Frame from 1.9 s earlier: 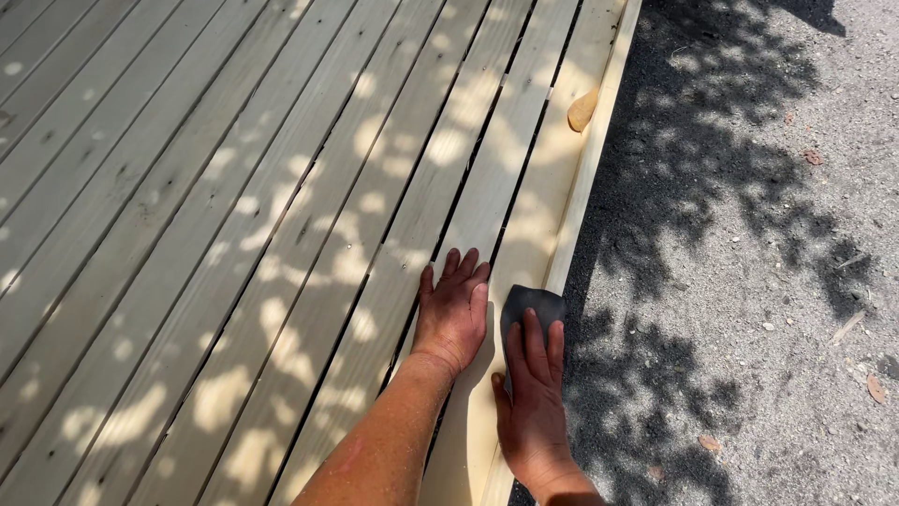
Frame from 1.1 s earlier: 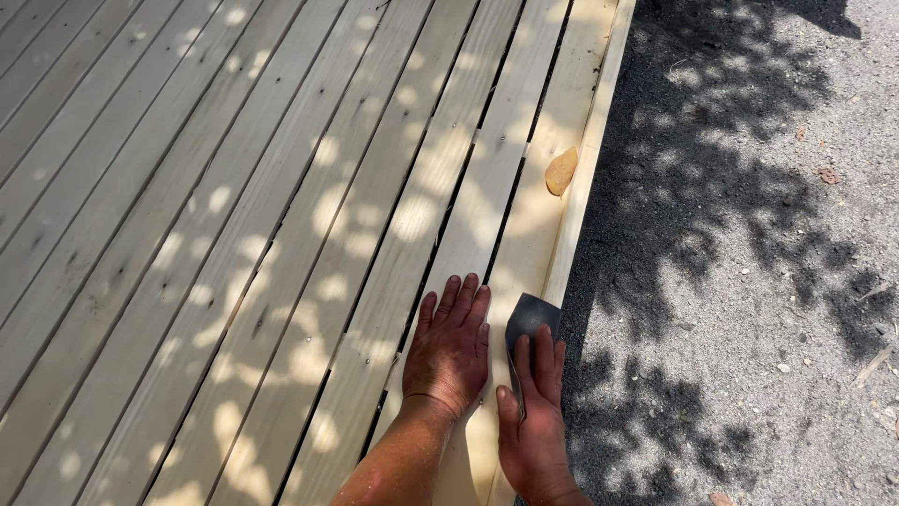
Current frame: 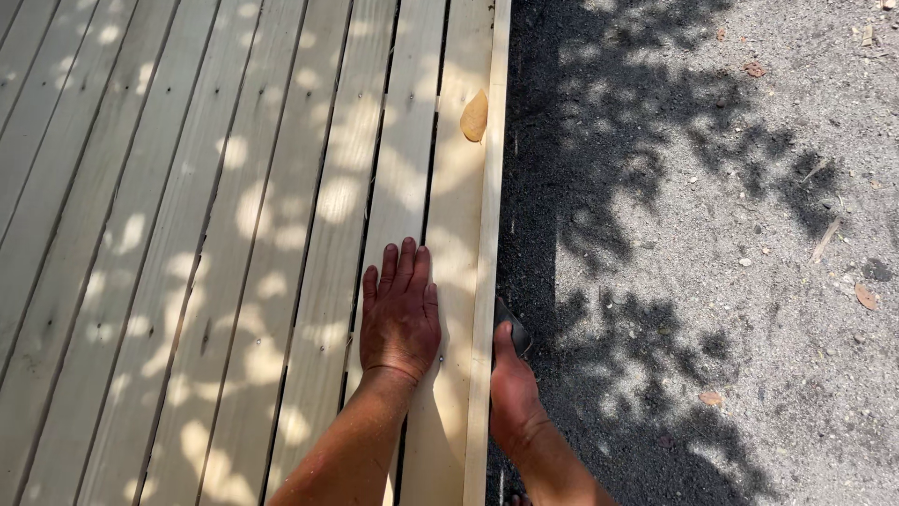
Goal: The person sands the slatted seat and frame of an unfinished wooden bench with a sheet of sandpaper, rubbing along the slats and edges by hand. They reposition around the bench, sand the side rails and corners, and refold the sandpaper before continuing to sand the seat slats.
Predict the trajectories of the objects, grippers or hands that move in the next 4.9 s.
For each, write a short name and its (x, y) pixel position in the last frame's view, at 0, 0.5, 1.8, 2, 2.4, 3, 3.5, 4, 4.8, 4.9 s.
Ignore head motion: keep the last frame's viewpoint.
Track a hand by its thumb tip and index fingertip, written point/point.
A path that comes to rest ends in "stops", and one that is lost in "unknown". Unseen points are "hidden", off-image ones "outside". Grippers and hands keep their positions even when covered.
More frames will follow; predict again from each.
dark gray sandpaper sheet: (514, 330) (504, 366) (514, 341) (522, 313) (490, 199) (516, 244) (522, 209) (526, 174) (521, 231) (522, 170)
dry brown leaf: (475, 117) (475, 117) (475, 117) (475, 117) (475, 117) (472, 69) (473, 54) stops
left hand: (429, 287)/(419, 249) (459, 302)/(449, 264) (468, 304)/(466, 256) (472, 289)/(468, 242) (468, 251)/(470, 207) (476, 157)/(481, 120) (479, 145)/(479, 109) (478, 154)/(478, 120) (478, 165)/(478, 129) (479, 165)/(477, 130)
right hand: (501, 343)/(457, 355) (495, 379)/(451, 400) (506, 321)/(470, 314) (511, 311)/(486, 308) (473, 242)/(487, 207) (512, 223)/(505, 213) (516, 204)/(486, 208) (520, 174)/(495, 180) (509, 211)/(493, 222) (515, 167)/(479, 189)

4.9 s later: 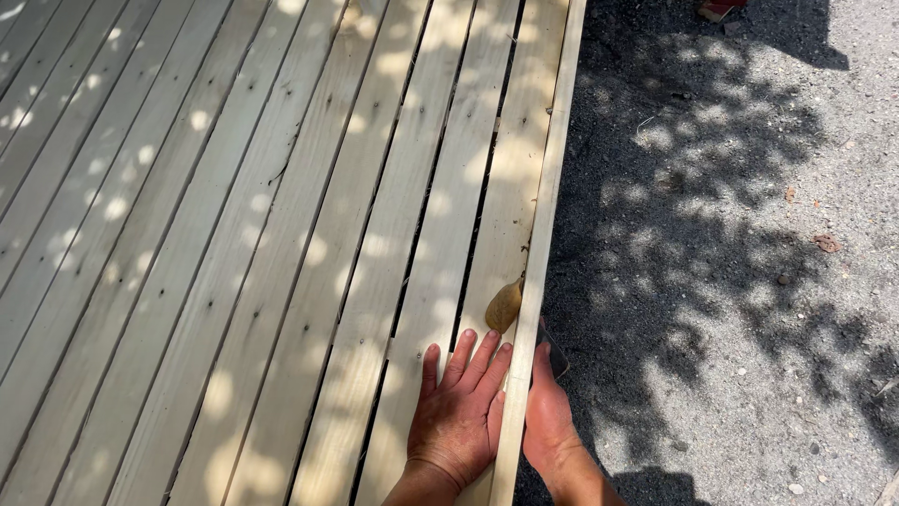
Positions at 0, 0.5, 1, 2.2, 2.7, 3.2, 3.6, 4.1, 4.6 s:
dark gray sandpaper sheet: (553, 358) (567, 321) (574, 278) (560, 345) (568, 314) (576, 279) (587, 216) (595, 202) (584, 201)
dry brown leaf: (504, 306) (504, 306) (504, 306) (535, 141) (541, 101) (540, 113) (542, 124) (542, 124) (551, 103)
left hand: (501, 395)/(504, 347) (505, 403)/(503, 353) (506, 416)/(504, 368) (535, 234)/(534, 196) (541, 184)/(540, 146) (538, 198)/(537, 159) (540, 213)/(537, 179) (540, 243)/(539, 218) (564, 200)/(546, 171)
right hand: (545, 362)/(502, 365) (558, 322)/(520, 321) (565, 285)/(534, 279) (543, 315)/(541, 308) (563, 262)/(532, 267) (566, 239)/(545, 234) (581, 194)/(555, 194) (587, 177)/(560, 180) (581, 157)/(560, 162)

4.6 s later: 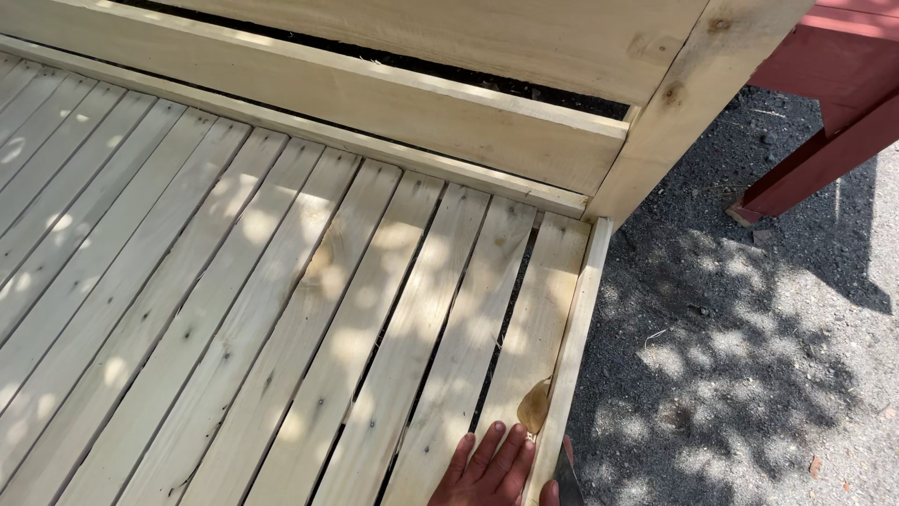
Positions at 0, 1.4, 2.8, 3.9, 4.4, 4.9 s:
dark gray sandpaper sheet: (567, 481) (596, 348) (592, 316) (569, 276) (584, 252) (596, 202)
dry brown leaf: (535, 406) (538, 235) stops
left hand: (541, 487)/(524, 445) (559, 310)/(553, 267) (554, 315)/(551, 271) (548, 280)/(547, 247) (544, 267)/(543, 233) (463, 251)/(450, 228)
right hand: (570, 426)/(548, 402) (607, 314)/(567, 313) (598, 278)/(565, 278) (576, 244)/(549, 242) (576, 247)/(555, 238) (577, 240)/(559, 205)

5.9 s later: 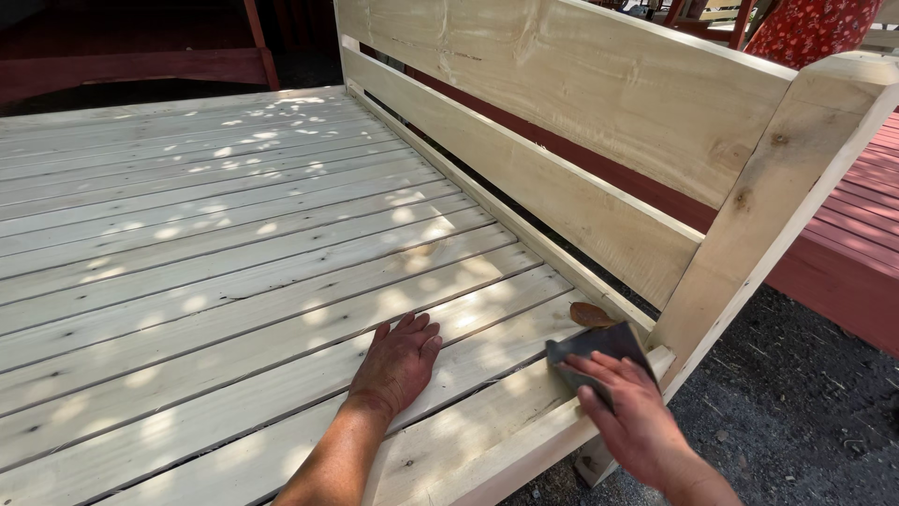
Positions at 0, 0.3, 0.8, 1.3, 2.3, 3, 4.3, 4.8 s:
dark gray sandpaper sheet: (600, 360) (532, 394) (396, 456) (432, 460) outside outside outside outside
left hand: (433, 338)/(434, 328) (408, 366)/(416, 342) (321, 378)/(328, 364) (404, 495)/(436, 400) outside/(336, 484) outside outside outside
right hand: (574, 389)/(558, 354) (527, 441)/(502, 411) outside/(362, 485) (450, 474)/(432, 446) (430, 370)/(417, 339) (370, 385)/(361, 350) (362, 369)/(350, 347) (425, 340)/(413, 325)

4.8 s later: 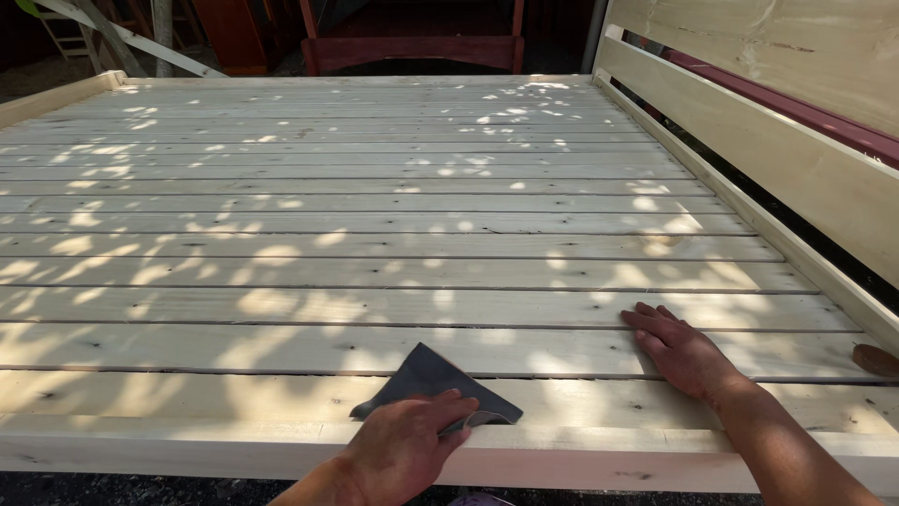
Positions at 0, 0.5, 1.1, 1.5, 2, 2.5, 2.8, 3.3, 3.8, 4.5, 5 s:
dark gray sandpaper sheet: (434, 394) (377, 397) (539, 373) (514, 392) (793, 393) (882, 416) (786, 416) (862, 417) (869, 416) outside outside
left hand: (466, 432)/(476, 402) (417, 427)/(418, 408) (566, 424)/(577, 407) (532, 436)/(550, 415) (867, 448)/(847, 418) outside (838, 475)/(859, 458) outside outside outside (897, 328)/outside
right hand: (637, 330)/(625, 313) (639, 333)/(635, 307) (643, 312)/(631, 305) (760, 330)/(753, 314) outside outside outside outside outside outside outside

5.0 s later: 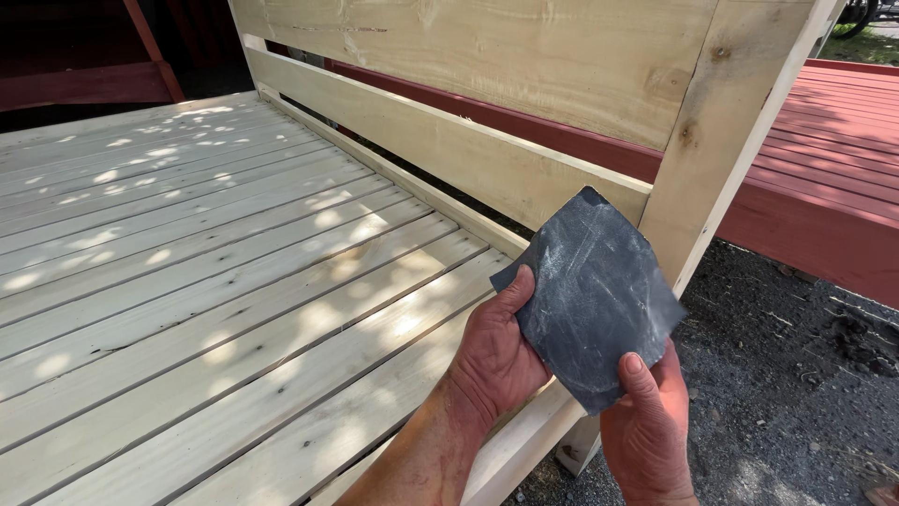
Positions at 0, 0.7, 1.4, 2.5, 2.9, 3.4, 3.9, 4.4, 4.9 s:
dark gray sandpaper sheet: (590, 297) (673, 308) (754, 60) outside (682, 333) (648, 381) (638, 403) (641, 406) (629, 427)
left hand: (518, 265)/(564, 262) (560, 347)/(549, 322) (546, 336)/(549, 327) (550, 352)/(549, 326) (576, 349)/(581, 352) (586, 348)/(590, 353) (591, 354)/(593, 355) (594, 355)/(592, 354) (614, 390)/(585, 365)
right hand: (641, 359)/(650, 316) (624, 345)/(661, 291) (681, 179)/(711, 120) (788, 63)/(798, 12) (672, 315)/(676, 285) (653, 370)/(622, 366) (645, 383)/(620, 374) (644, 383)/(624, 372) (635, 407)/(620, 394)

